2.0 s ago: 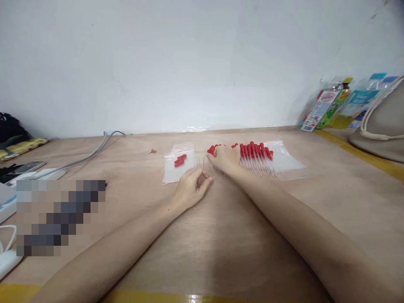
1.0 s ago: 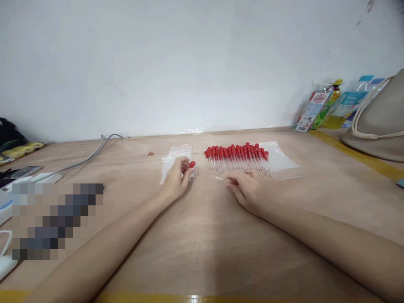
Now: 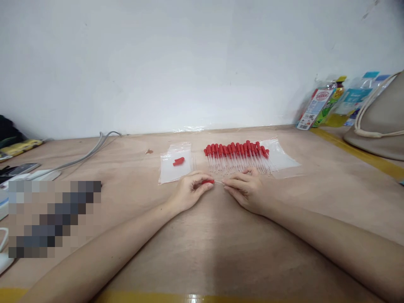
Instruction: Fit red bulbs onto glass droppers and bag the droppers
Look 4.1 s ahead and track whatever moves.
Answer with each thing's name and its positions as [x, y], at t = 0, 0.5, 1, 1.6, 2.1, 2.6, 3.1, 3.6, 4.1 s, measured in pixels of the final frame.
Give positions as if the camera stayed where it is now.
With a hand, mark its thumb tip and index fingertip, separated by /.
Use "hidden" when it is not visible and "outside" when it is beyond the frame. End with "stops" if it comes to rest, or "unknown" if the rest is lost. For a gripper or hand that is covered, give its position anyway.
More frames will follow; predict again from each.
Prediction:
red rubber bulb: [208, 181] [209, 186] [204, 187] [201, 175] [201, 146] [200, 152] stops
red rubber bulb: [179, 160] [179, 160] [179, 160] [179, 160] [180, 161] [182, 161] [182, 158] [183, 160] [205, 181]
clear glass dropper tube: [223, 183] [221, 186] [217, 186] [215, 178] [204, 158] [205, 165] stops
clear glass dropper tube: [195, 165] [195, 165] [195, 165] [195, 165] [195, 165] [195, 165] [197, 167] [198, 168] [229, 176]
left hand: [212, 184]/[214, 181] [212, 188]/[215, 189] [212, 190]/[213, 188] [202, 176]/[203, 169] [181, 164]/[179, 161] [181, 165]/[179, 163] [179, 161]/[184, 159] [183, 163]/[184, 161] [211, 184]/[208, 182]
right hand: [229, 187]/[222, 184] [225, 186]/[218, 187] [220, 185]/[218, 188] [218, 179]/[211, 178] [204, 157]/[207, 159] [201, 157]/[207, 159] [193, 162]/[199, 163] [201, 159]/[204, 162] [235, 181]/[230, 178]

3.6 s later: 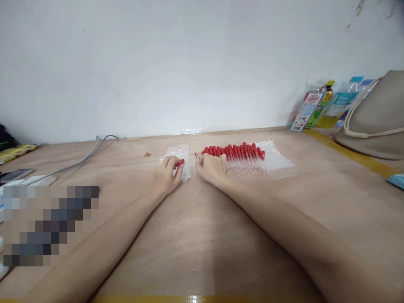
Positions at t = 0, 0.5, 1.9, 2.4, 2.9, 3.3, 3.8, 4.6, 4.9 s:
red rubber bulb: [181, 162] [203, 183] [207, 190] [206, 188] [209, 188] [206, 189] [210, 150] [201, 154] [201, 154]
red rubber bulb: [177, 166] [177, 166] [177, 166] [177, 166] [177, 166] [177, 166] [179, 163] [182, 161] [188, 168]
clear glass dropper tube: [196, 171] [226, 178] [222, 190] [221, 188] [223, 190] [220, 189] [214, 165] hidden hidden
clear glass dropper tube: [192, 169] [192, 169] [192, 169] [192, 169] [192, 169] [192, 169] [192, 169] [192, 171] [207, 175]
left hand: [182, 166]/[182, 164] [209, 186]/[207, 184] [214, 193]/[215, 190] [213, 192]/[214, 187] [213, 192]/[214, 190] [213, 193]/[213, 189] [184, 167]/[185, 162] [184, 166]/[185, 166] [189, 173]/[187, 172]
right hand: [199, 161]/[202, 164] [233, 182]/[228, 180] [224, 190]/[224, 194] [222, 189]/[223, 192] [225, 189]/[226, 192] [221, 189]/[223, 193] [206, 156]/[211, 163] [196, 167]/[198, 169] [210, 175]/[212, 176]

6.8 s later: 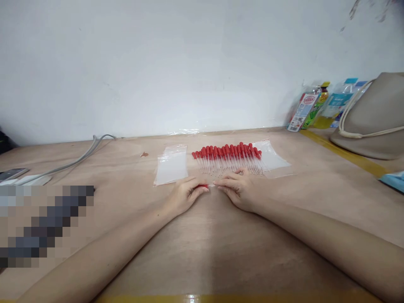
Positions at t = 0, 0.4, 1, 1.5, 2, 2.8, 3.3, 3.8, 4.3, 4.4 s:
red rubber bulb: [205, 186] [207, 191] [203, 183] [205, 189] [193, 170] [197, 154] stops
clear glass dropper tube: [218, 186] [219, 189] [217, 184] [218, 188] [208, 176] [199, 165] stops
clear zip bag: [172, 167] [172, 167] [172, 167] [172, 167] [172, 167] [172, 167] [175, 164] [173, 166] [223, 190] [224, 189]
left hand: [207, 189]/[209, 187] [210, 194]/[211, 194] [208, 187]/[210, 183] [211, 193]/[212, 189] [202, 171]/[200, 163] [203, 148]/[198, 146] [180, 170]/[177, 161] [174, 168]/[176, 163] [202, 199]/[209, 184] [209, 206]/[215, 187]
right hand: [221, 186]/[214, 186] [222, 188]/[216, 189] [222, 187]/[218, 186] [223, 187]/[230, 196] [220, 189]/[216, 183] [224, 187]/[219, 182] [225, 188]/[219, 187] [225, 189]/[219, 185] [235, 177]/[232, 176] [237, 176]/[235, 173]

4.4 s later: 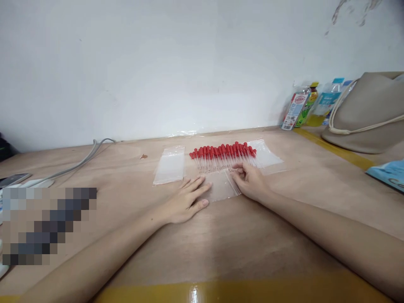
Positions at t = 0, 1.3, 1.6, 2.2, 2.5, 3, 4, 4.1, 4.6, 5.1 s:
clear zip bag: [219, 185] [209, 192] stops
glass dropper with red bulb: hidden hidden [229, 152] [242, 151] [243, 170] [225, 186] [212, 194] stops
glass dropper with red bulb: hidden hidden hidden hidden hidden hidden [225, 151] [224, 151] [231, 143] [243, 172]
left hand: [206, 203]/[212, 185] [198, 207]/[205, 190] [200, 208]/[206, 191] [200, 208]/[207, 191] [201, 208]/[207, 190] [200, 208]/[205, 183] [200, 209]/[197, 197] [200, 207]/[197, 197] [200, 204]/[194, 200] [200, 205]/[200, 195]
right hand: [233, 174]/[231, 171] [233, 189]/[229, 193] [224, 148]/[226, 151] [246, 136]/[245, 139] [252, 156]/[252, 159] [232, 189]/[234, 183] [222, 149]/[222, 148] [220, 148]/[221, 148] [229, 139]/[231, 137] [249, 161]/[253, 163]

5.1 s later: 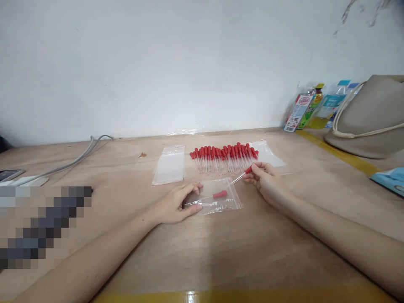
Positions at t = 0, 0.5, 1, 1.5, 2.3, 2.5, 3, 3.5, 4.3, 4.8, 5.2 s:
glass dropper with red bulb: [244, 173] [233, 184] [216, 198] stops
glass dropper with red bulb: hidden hidden hidden [233, 150] [251, 167] [242, 177] [218, 193] stops
glass dropper with red bulb: hidden hidden hidden hidden hidden hidden hidden [237, 155] [242, 165] [245, 173] [226, 185]
left hand: [200, 207]/[200, 197] [200, 208]/[205, 188] [201, 208]/[206, 188] [201, 208]/[193, 202] [201, 208]/[206, 185] [201, 208]/[206, 184] [201, 207]/[207, 184] [201, 208]/[209, 190] [202, 209]/[210, 190] [202, 210]/[208, 184] [203, 209]/[209, 183]
right hand: [251, 163]/[255, 165] [239, 181]/[242, 180] [230, 195]/[227, 199] [230, 148]/[231, 146] [255, 154]/[260, 155] [249, 168]/[254, 170] [230, 190]/[228, 191] [234, 155]/[233, 156] unknown

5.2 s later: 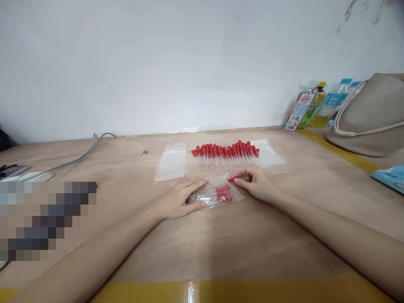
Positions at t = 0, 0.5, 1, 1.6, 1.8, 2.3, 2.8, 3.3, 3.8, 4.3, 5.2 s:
clear zip bag: [215, 191] [216, 191] [215, 190] [215, 191] [215, 191] [216, 191] [215, 190] [215, 191] [215, 190] [217, 182] [154, 163]
glass dropper with red bulb: [217, 199] [218, 198] [217, 198] [217, 198] [217, 198] [218, 197] [217, 198] [217, 198] [217, 199] [216, 189] hidden
glass dropper with red bulb: [217, 194] [217, 194] [216, 194] [217, 193] [217, 193] [217, 193] [216, 193] [217, 194] [217, 194] [217, 185] hidden
glass dropper with red bulb: [216, 190] [216, 189] [216, 189] [216, 189] [216, 189] [216, 189] [215, 189] [216, 190] [216, 190] [217, 181] hidden
glass dropper with red bulb: [227, 182] [216, 186] [215, 185] [215, 185] [215, 186] [215, 186] [214, 186] [215, 186] [215, 186] [217, 177] hidden
glass dropper with red bulb: hidden hidden [240, 148] [242, 143] [253, 157] [230, 177] [222, 179] [213, 182] [213, 182] [215, 173] hidden
right hand: [235, 180]/[236, 179] [231, 181]/[228, 182] [235, 145]/[236, 144] [240, 138]/[242, 137] [255, 142]/[261, 145] [237, 173]/[241, 172] [229, 181]/[231, 176] [225, 179]/[225, 178] [228, 179]/[233, 185] [231, 175]/[234, 178] [232, 183]/[234, 180]

